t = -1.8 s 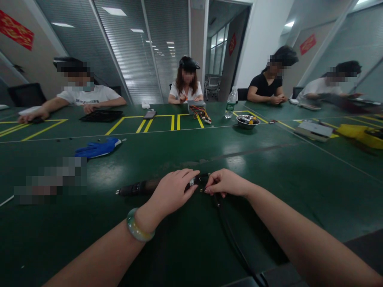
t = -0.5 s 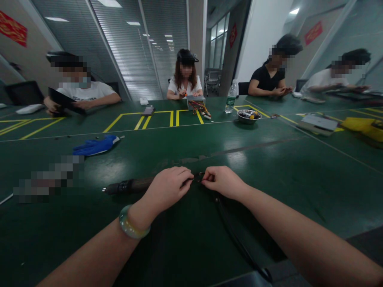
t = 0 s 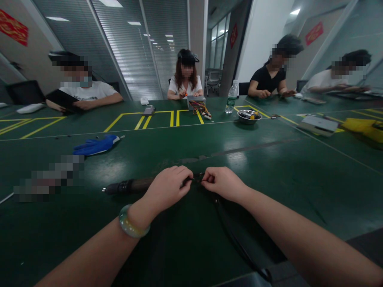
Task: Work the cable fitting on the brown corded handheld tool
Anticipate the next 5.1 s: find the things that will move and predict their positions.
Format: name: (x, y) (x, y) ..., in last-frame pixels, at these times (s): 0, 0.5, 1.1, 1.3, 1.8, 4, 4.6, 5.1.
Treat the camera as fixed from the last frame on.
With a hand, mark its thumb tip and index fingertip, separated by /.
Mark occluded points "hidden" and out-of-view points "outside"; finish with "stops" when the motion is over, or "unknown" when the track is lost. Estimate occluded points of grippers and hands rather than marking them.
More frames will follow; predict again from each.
brown corded electric screwdriver: (151, 183) (151, 184) (151, 184) (151, 184) (150, 183) hidden (264, 160) (150, 176)
left hand: (190, 182)/(192, 180) (191, 182)/(192, 179) (190, 182)/(193, 179) (190, 183)/(192, 179) (191, 183)/(192, 180) (196, 195)/(204, 195) (197, 191)/(211, 183) (183, 170)/(185, 159)

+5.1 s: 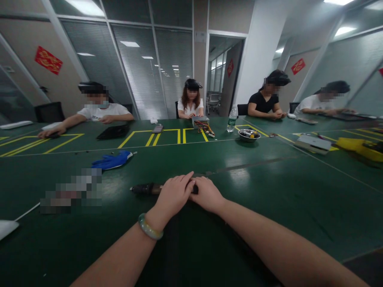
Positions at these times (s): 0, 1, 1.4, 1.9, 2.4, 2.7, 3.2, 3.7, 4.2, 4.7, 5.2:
left hand: (194, 184)/(195, 174) (199, 201)/(197, 190) (200, 198)/(200, 192) (202, 196)/(202, 190) (201, 196)/(204, 188) (201, 195)/(205, 188) (202, 195)/(206, 188) (201, 195)/(206, 185) (201, 195)/(206, 188) stops
right hand: (188, 194)/(188, 183) (210, 206)/(211, 204) (205, 189)/(207, 191) (212, 190)/(211, 190) (211, 194)/(210, 193) stops

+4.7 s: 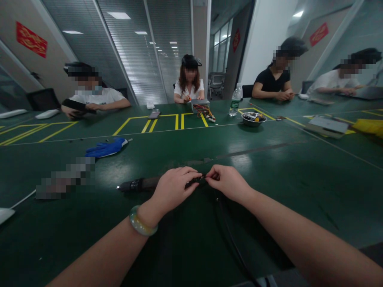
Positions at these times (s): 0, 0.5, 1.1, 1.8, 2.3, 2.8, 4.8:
left hand: (197, 184)/(202, 175) (197, 184)/(200, 177) (197, 184)/(200, 177) (197, 185)/(201, 178) (197, 186)/(200, 179) (197, 186)/(200, 180) (205, 204)/(216, 197)

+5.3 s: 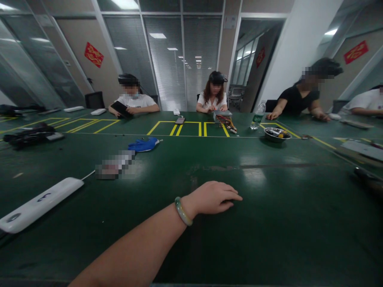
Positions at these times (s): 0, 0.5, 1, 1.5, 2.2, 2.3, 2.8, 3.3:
brown corded electric screwdriver: hidden (284, 189) (188, 173) (188, 173) (190, 181) stops
left hand: (233, 205)/(244, 200) (236, 206)/(246, 178) (215, 173)/(213, 162) (215, 173)/(210, 170) (220, 188)/(222, 180) (220, 187)/(222, 180) (221, 186)/(223, 182) (221, 186)/(223, 183)

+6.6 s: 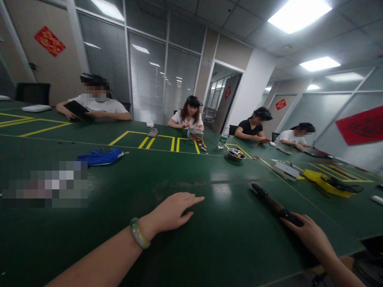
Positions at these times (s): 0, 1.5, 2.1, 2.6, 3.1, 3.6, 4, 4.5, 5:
brown corded electric screwdriver: (275, 206) (167, 193) (166, 193) (163, 196) stops
left hand: (192, 214)/(204, 198) (190, 201)/(192, 188) (188, 204)/(196, 193) (188, 208)/(191, 201) (191, 207)/(195, 203) stops
right hand: (284, 218)/(288, 215) (201, 211)/(201, 211) (195, 208)/(195, 208) (199, 209)/(200, 208) (202, 209)/(201, 208) (199, 208)/(198, 209) (199, 205)/(198, 206) stops

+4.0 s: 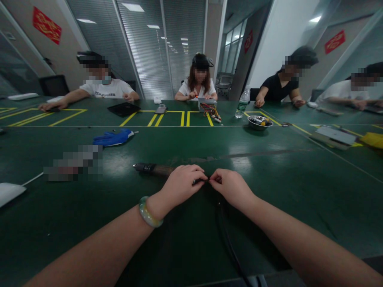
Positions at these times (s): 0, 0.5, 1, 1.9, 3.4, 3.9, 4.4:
brown corded electric screwdriver: (170, 171) (171, 172) (171, 171) (171, 171) hidden hidden (286, 174)
left hand: (204, 183)/(207, 181) (203, 182)/(207, 179) (203, 183)/(207, 179) (203, 182)/(207, 178) (205, 195)/(214, 193) (205, 195)/(215, 192) (206, 188)/(218, 177)

